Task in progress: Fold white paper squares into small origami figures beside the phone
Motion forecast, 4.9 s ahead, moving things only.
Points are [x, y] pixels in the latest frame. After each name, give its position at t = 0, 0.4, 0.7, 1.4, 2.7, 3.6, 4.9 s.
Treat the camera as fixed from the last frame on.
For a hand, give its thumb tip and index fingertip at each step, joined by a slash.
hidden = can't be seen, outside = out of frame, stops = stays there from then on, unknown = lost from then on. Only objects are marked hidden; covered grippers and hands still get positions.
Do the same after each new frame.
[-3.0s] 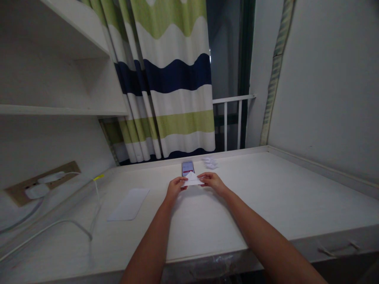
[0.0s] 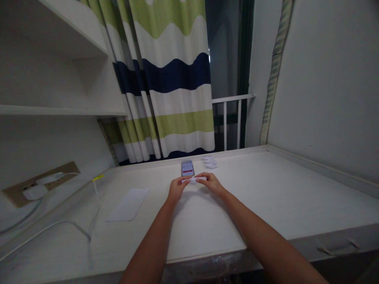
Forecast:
folded white origami paper: [193, 181] [194, 188] [194, 189] [195, 187] [195, 181] [195, 188] [198, 187]
left hand: [190, 180]/[191, 177] [193, 183]/[193, 182] [193, 184]/[194, 185] [193, 183]/[194, 184] [191, 181]/[194, 181] [197, 189]/[194, 187] [197, 187]/[193, 185]
right hand: [197, 179]/[195, 177] [196, 182]/[195, 183] [195, 184]/[195, 185] [197, 183]/[196, 183] [202, 172]/[201, 174] [194, 183]/[194, 175] [197, 185]/[194, 182]

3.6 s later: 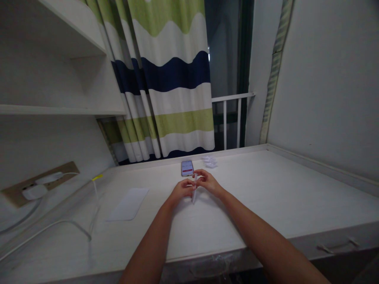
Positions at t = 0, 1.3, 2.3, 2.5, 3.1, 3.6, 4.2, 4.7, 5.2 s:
folded white origami paper: [195, 188] [197, 186] [194, 183] [195, 183] [191, 182] [192, 185] [197, 187] [197, 186] [193, 180]
left hand: [197, 189]/[194, 187] [197, 187]/[193, 184] [194, 182]/[192, 179] [194, 181]/[193, 178] [188, 179]/[189, 179] [195, 182]/[193, 183] [196, 183]/[196, 184] [196, 184]/[195, 184] [195, 183]/[192, 180]
right hand: [193, 183]/[194, 174] [196, 184]/[194, 181] [199, 182]/[195, 178] [199, 181]/[195, 178] [195, 180]/[193, 177] [193, 181]/[193, 179] [196, 179]/[198, 181] [196, 177]/[196, 179] [197, 177]/[199, 180]

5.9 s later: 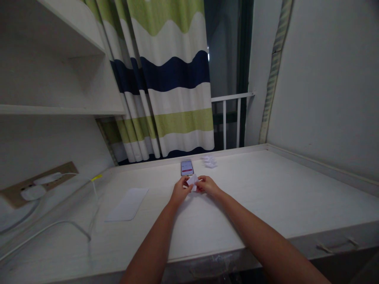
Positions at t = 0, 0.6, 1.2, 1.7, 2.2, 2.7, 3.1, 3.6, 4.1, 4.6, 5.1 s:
folded white origami paper: [192, 181] [193, 183] [193, 183] [193, 181] [191, 188] [190, 188] [190, 189] [190, 188] [194, 182] stops
left hand: [194, 186]/[192, 181] [195, 188]/[194, 185] [192, 188]/[194, 185] [189, 180]/[190, 179] [192, 182]/[188, 182] [191, 183]/[187, 181] [190, 182]/[189, 180] stops
right hand: [195, 184]/[195, 183] [196, 186]/[194, 184] [197, 186]/[195, 185] [195, 184]/[195, 178] [192, 186]/[192, 183] [193, 184]/[192, 184] [192, 184]/[191, 182] [193, 185]/[194, 183] [196, 181]/[198, 180] [198, 181]/[198, 176] [199, 179]/[199, 175]

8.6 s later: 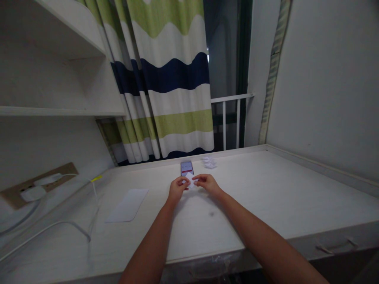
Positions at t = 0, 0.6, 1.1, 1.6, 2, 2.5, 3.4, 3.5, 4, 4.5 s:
right hand: [194, 184]/[192, 180] [194, 183]/[192, 178] [195, 183]/[193, 177] [196, 181]/[195, 179] [195, 183]/[193, 181] [195, 180]/[193, 179] [197, 176]/[196, 176] [197, 175]/[197, 175] [193, 184]/[194, 179] [193, 183]/[191, 179]

